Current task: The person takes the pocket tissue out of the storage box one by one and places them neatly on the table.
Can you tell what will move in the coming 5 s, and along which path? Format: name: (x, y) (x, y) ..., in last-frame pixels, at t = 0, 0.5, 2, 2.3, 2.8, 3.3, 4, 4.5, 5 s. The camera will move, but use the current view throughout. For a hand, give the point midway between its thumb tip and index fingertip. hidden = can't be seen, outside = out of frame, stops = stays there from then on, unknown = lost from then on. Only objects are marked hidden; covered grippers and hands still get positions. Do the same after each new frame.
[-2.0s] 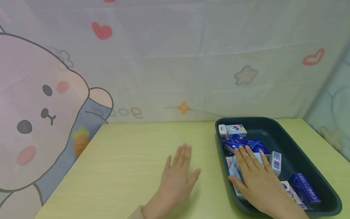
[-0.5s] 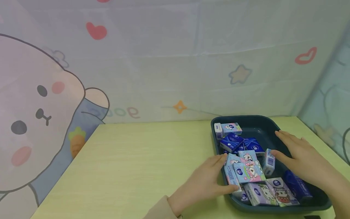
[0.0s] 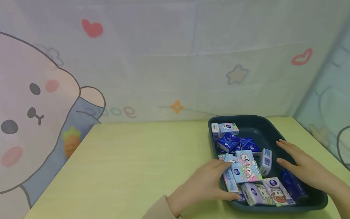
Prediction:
light blue tissue pack with yellow cartoon: (230, 179) (231, 179) (218, 165) (204, 153) (200, 149) (198, 148) (197, 144) (197, 146) (198, 147)
left hand: (230, 174) (231, 174) (210, 161) (199, 151) (195, 147) (194, 145) (192, 142) stops
right hand: (268, 148) (272, 148) (283, 149) stops

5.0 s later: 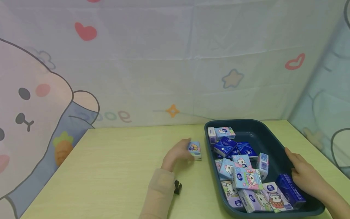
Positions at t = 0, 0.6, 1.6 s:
left hand: (190, 146) (194, 137) (210, 129)

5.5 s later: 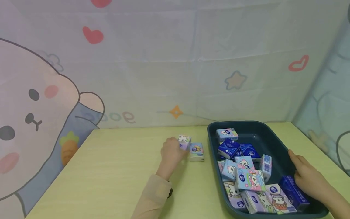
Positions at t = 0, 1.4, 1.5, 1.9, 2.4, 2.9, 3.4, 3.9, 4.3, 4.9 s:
lilac cartoon tissue pack: (184, 143) (184, 152) stops
left hand: (180, 147) (183, 153) (183, 153) (183, 152) (182, 152) (181, 151) (182, 149) (194, 138) (215, 141) (224, 142)

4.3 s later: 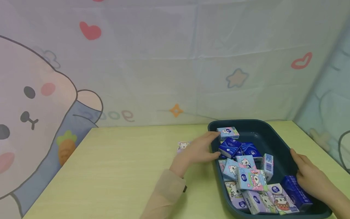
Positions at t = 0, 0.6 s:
left hand: (216, 140) (225, 141)

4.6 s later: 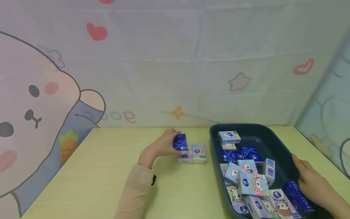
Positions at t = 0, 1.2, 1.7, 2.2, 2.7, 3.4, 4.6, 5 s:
dark blue tissue pack: (180, 144) (173, 151) stops
left hand: (180, 141) (172, 147) (172, 149) (173, 149) (174, 147) (175, 144) (192, 133) (201, 131)

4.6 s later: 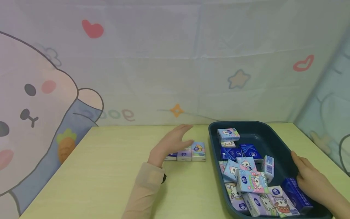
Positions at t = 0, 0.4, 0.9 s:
left hand: (191, 131) (200, 129) (217, 132)

